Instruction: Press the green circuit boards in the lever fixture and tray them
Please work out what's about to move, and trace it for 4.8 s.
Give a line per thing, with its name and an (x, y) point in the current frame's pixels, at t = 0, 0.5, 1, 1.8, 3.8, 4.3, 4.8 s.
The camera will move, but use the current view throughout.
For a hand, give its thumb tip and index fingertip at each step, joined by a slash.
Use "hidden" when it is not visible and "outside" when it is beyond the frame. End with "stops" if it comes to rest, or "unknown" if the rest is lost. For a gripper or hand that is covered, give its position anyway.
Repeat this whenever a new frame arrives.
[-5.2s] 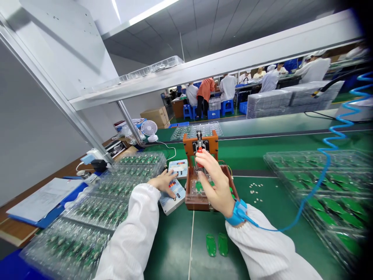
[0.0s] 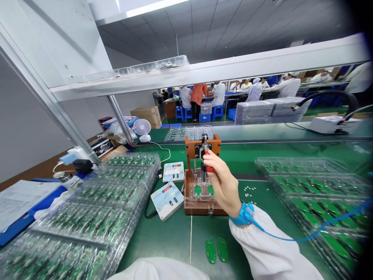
red-handled fixture lever: (208, 161) (203, 113) (203, 121) stops
green circuit board: (222, 250) (222, 250) (222, 250) (222, 250) (222, 250) (223, 249) (224, 212)
right hand: (210, 172)/(202, 162) (204, 103)/(197, 109) (220, 129)/(219, 126) (215, 192)/(212, 186) outside (227, 265)/(224, 253) (223, 221)/(220, 214)

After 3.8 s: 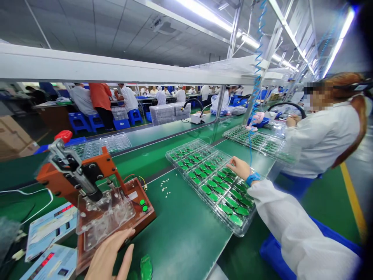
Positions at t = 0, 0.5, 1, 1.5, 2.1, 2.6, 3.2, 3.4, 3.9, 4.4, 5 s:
red-handled fixture lever: (64, 137) (64, 137) (64, 137) (64, 137) (64, 137) (64, 137) (64, 137) (64, 137) (26, 143) (26, 212) (57, 205)
green circuit board: (133, 276) outside outside outside (102, 229) (101, 230) (97, 233) stops
green circuit board: (146, 268) (146, 273) (136, 233) (120, 215) (117, 219) (115, 220) (102, 230) stops
right hand: (223, 160)/(228, 164) outside/(145, 279) (134, 246)/(132, 239) (120, 223)/(118, 219) (122, 224)/(118, 220) (122, 224)/(117, 221) (127, 186)/(126, 184) (102, 151)/(105, 140) outside (58, 211)/(5, 211) (83, 218)/(46, 212)

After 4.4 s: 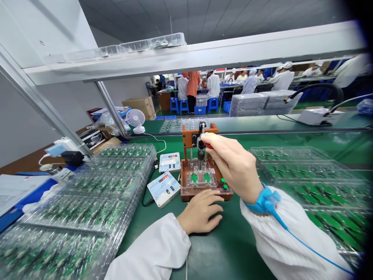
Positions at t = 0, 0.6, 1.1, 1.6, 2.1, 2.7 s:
left hand: (222, 217)/(223, 213) (222, 214)/(223, 211) (222, 212)/(223, 212) (194, 194)/(192, 195) (170, 192)/(173, 166) (166, 193)/(168, 166)
right hand: (209, 151)/(197, 139) (206, 164)/(202, 149) stops

